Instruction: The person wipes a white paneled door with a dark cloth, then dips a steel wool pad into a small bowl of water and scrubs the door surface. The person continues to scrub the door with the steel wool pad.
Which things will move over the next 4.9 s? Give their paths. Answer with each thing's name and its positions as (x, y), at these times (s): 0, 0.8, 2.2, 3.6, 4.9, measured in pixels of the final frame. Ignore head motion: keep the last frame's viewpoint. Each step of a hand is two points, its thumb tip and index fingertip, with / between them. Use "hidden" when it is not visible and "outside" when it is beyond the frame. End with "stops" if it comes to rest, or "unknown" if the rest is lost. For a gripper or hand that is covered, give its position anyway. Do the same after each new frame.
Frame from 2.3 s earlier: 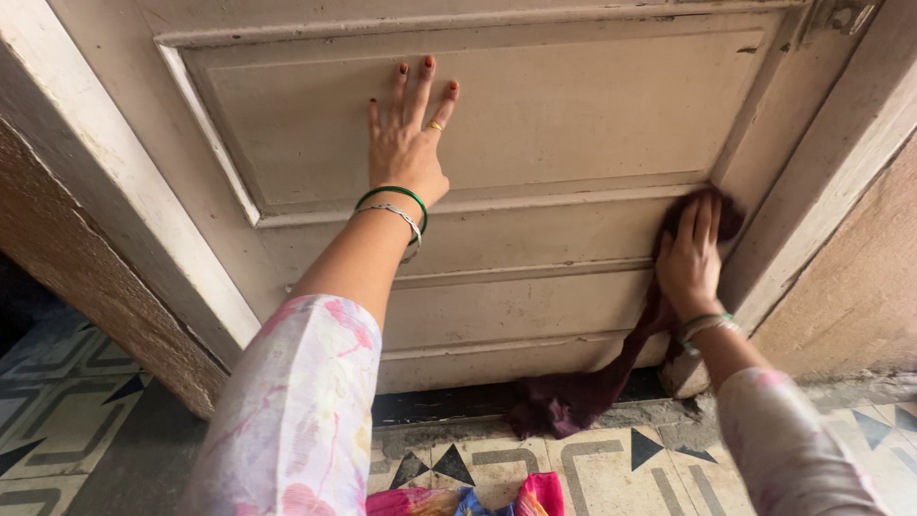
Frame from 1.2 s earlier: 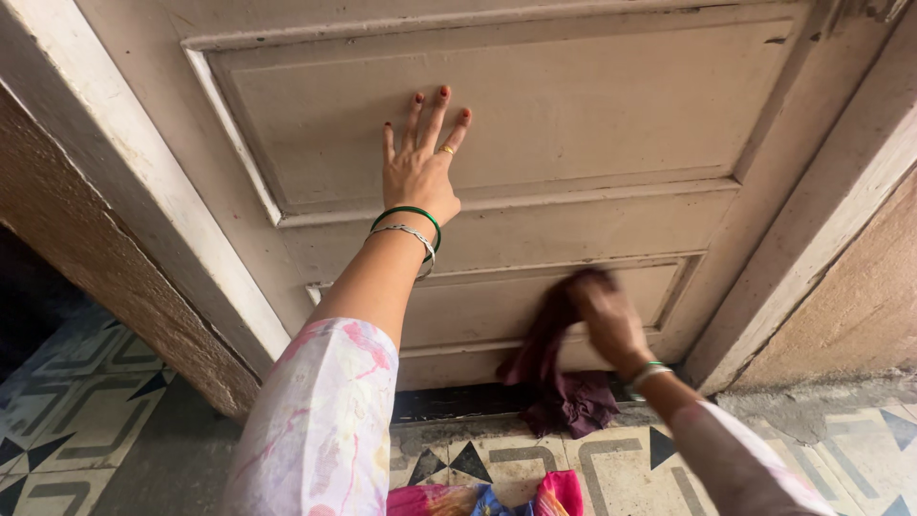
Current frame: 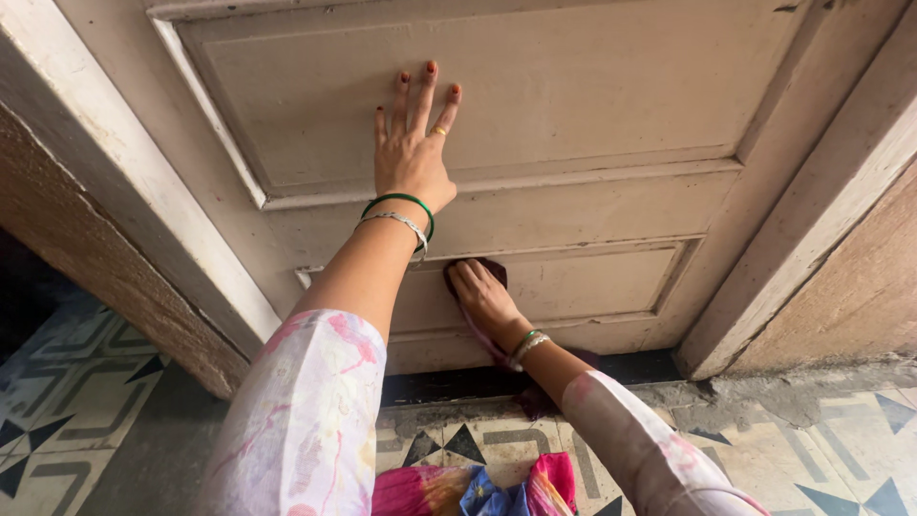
dark maroon cloth: (516, 337) (566, 351) (576, 334) (496, 346) (441, 349)
left hand: (424, 174)/(457, 86) (425, 167)/(452, 71) (418, 170)/(453, 86) (290, 367)/(275, 327) (302, 442)/(305, 439)
right hand: (471, 295)/(458, 267) (548, 272)/(537, 251) (634, 272)/(619, 244) (401, 376)/(380, 371) (310, 418)/(308, 404)

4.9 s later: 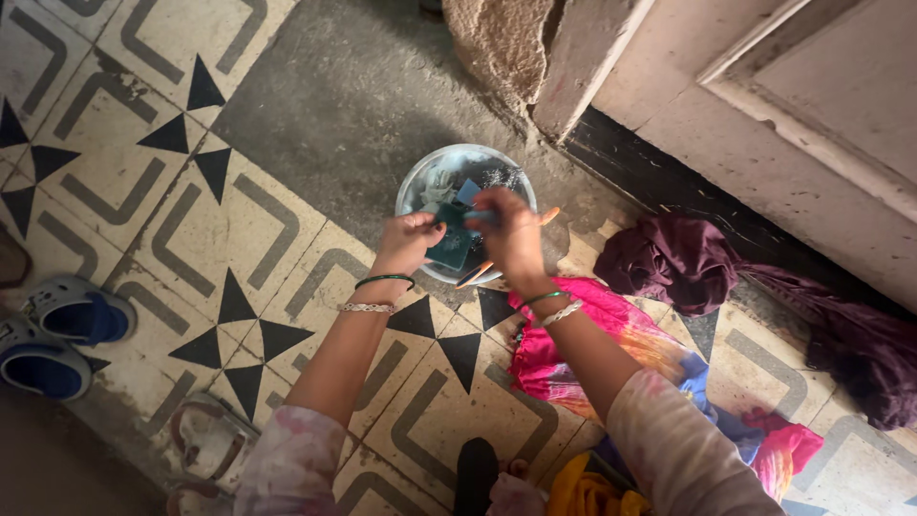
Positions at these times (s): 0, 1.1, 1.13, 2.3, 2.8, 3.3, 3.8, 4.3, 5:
steel wool pad: hidden (488, 238) (488, 238) (441, 211) (450, 201) (449, 208) hidden hidden hidden
dark green scouring pad: (453, 235) (488, 195) (489, 195) (480, 240) (473, 235) (490, 192) (473, 205) (479, 197) (469, 191)
small blue soap piece: (468, 192) (468, 192) (468, 192) (429, 191) (420, 188) (422, 177) (445, 195) (466, 211) hidden
orange toothbrush: (504, 251) (504, 251) (504, 251) (534, 215) (532, 197) (573, 239) stops
left hand: (442, 229)/(443, 222) (469, 242)/(457, 194) (474, 250)/(467, 197) (439, 224)/(431, 201) (423, 204)/(423, 200) (422, 182)/(424, 174) (439, 178)/(480, 174) (446, 186)/(465, 175) (433, 162)/(471, 143)
right hand: (474, 222)/(478, 202) (495, 192)/(508, 184) (497, 191)/(509, 184) (478, 252)/(478, 218) (484, 237)/(468, 228) (480, 200)/(493, 166) (467, 206)/(469, 181) (470, 200)/(475, 174) (462, 203)/(479, 176)

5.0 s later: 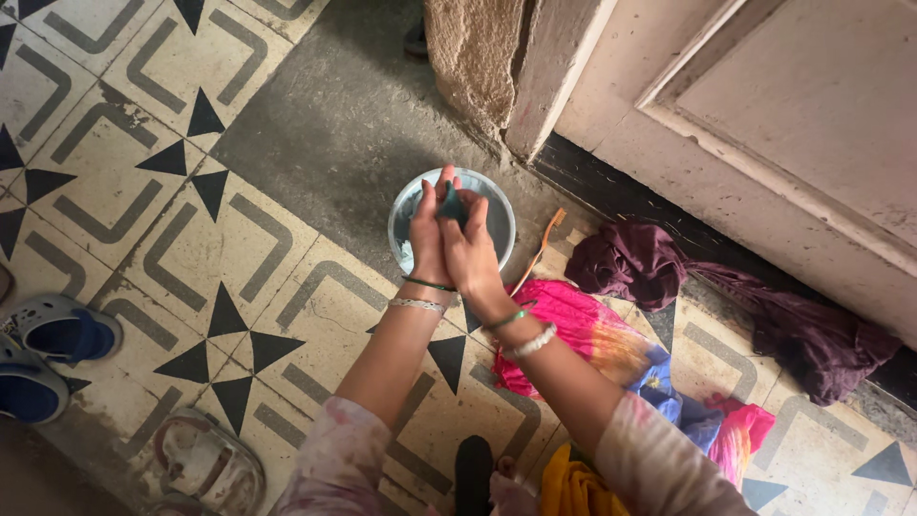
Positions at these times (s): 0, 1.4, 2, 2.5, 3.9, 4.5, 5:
dark green scouring pad: (453, 205) (427, 211) (449, 215) (435, 219) (464, 232) (469, 238) (480, 210)
small blue soap piece: hidden hidden (430, 232) hidden (451, 241) (454, 250) (443, 235)
left hand: (421, 186)/(454, 171) (404, 204)/(444, 195) (444, 224)/(433, 212) (423, 215)/(443, 212) (444, 225)/(439, 209) (447, 227)/(446, 223) (416, 211)/(420, 199)
right hand: (447, 216)/(461, 195) (409, 219)/(447, 190) (463, 203)/(438, 200) (441, 230)/(449, 209) (487, 210)/(454, 213) (482, 217)/(459, 218) (480, 208)/(474, 189)

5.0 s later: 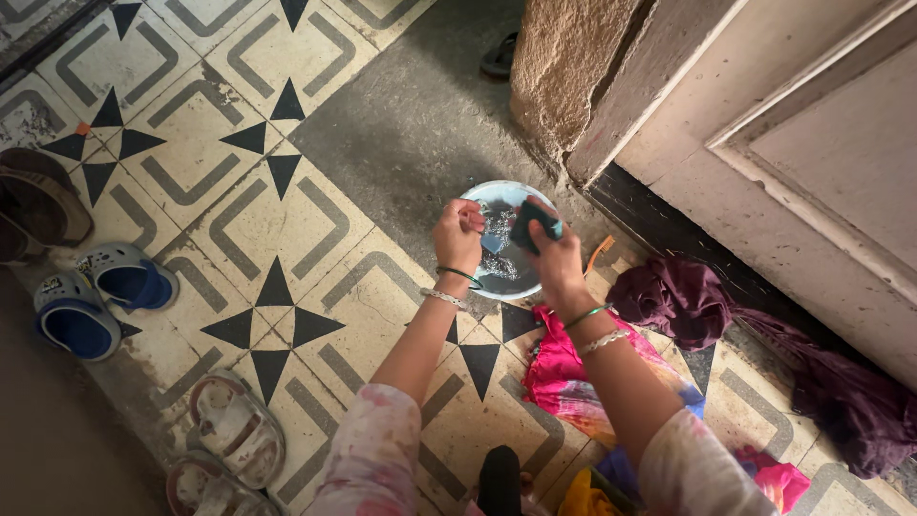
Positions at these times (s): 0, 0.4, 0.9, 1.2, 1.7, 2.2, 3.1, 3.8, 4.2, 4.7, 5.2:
steel wool pad: (497, 222) (497, 222) (497, 222) (497, 222) (497, 222) (492, 226) (491, 215) (528, 193) (518, 219) (505, 232) (496, 205)
dark green scouring pad: (533, 225) (504, 264) (509, 253) (513, 247) (519, 236) (503, 264) (543, 228) (504, 246) (495, 253) (497, 260) hidden
left hand: (470, 217)/(476, 206) (479, 230)/(490, 218) (490, 209)/(509, 229) (472, 200)/(497, 203) (486, 235)/(494, 213) (489, 259)/(474, 243) (497, 233)/(480, 217) (512, 265)/(494, 214) (497, 271)/(489, 248) (481, 243)/(484, 232) (461, 236)/(470, 218)
right hand: (534, 223)/(530, 204) (509, 279)/(506, 243) (493, 229)/(497, 215) (487, 242)/(486, 223) (514, 209)/(522, 220) (515, 268)/(512, 266) (540, 233)/(543, 216) (507, 209)/(531, 196) (507, 240)/(533, 200) (497, 234)/(507, 230) (478, 222)/(491, 207)

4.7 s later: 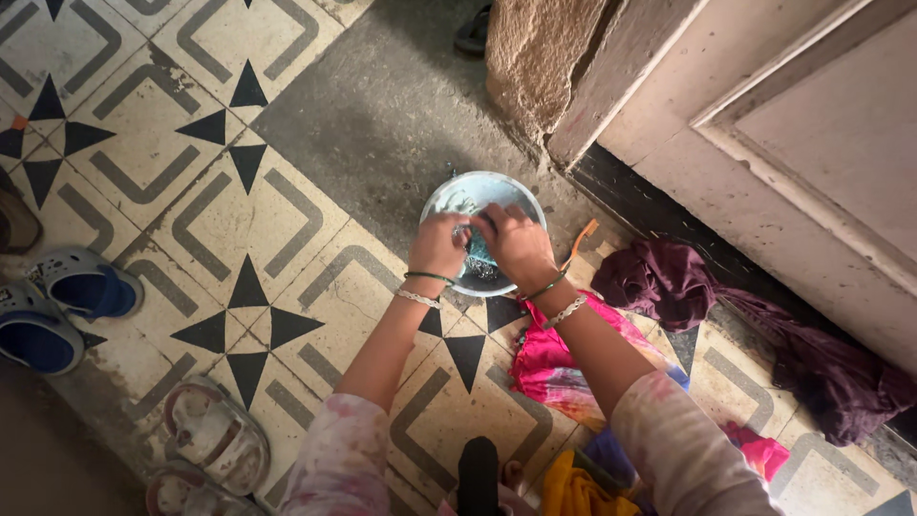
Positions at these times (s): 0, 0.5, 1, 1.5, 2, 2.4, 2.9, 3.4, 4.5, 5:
steel wool pad: (484, 229) (469, 212) (696, 172) hidden hidden hidden hidden hidden hidden hidden
left hand: (462, 232)/(465, 220) (441, 226)/(450, 207) (603, 148)/(649, 132) unknown
right hand: (479, 224)/(489, 218) (456, 216)/(470, 200) (700, 125)/(686, 110) unknown

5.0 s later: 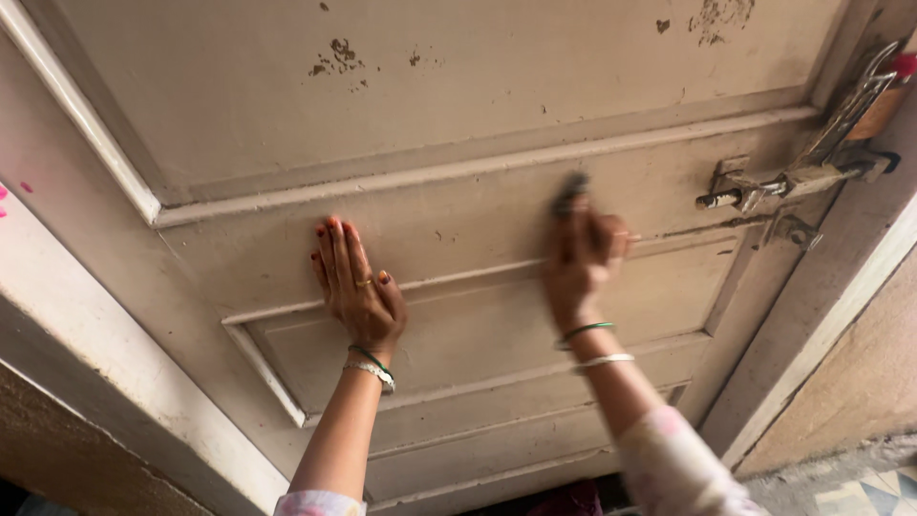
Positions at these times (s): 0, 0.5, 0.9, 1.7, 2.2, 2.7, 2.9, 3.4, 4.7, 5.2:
steel wool pad: (573, 201) (503, 235) (552, 231) (379, 261) (275, 245) (448, 154) (247, 184) (198, 185) (211, 17) outside
left hand: (377, 270)/(344, 225) (392, 273)/(358, 231) (384, 274)/(350, 236) (366, 282)/(320, 250) (337, 291)/(267, 283) (339, 238)/(264, 212) (336, 247)/(264, 218) (310, 238)/(218, 211) (250, 250)/(145, 209) (245, 250)/(148, 212)
right hand: (561, 233)/(576, 213) (517, 249)/(510, 230) (578, 238)/(562, 223) (400, 281)/(372, 253) (296, 290)/(233, 277) (460, 164)/(444, 149) (265, 224)/(221, 193) (235, 203)/(143, 187) (241, 95)/(180, 10) (337, 46)/outside

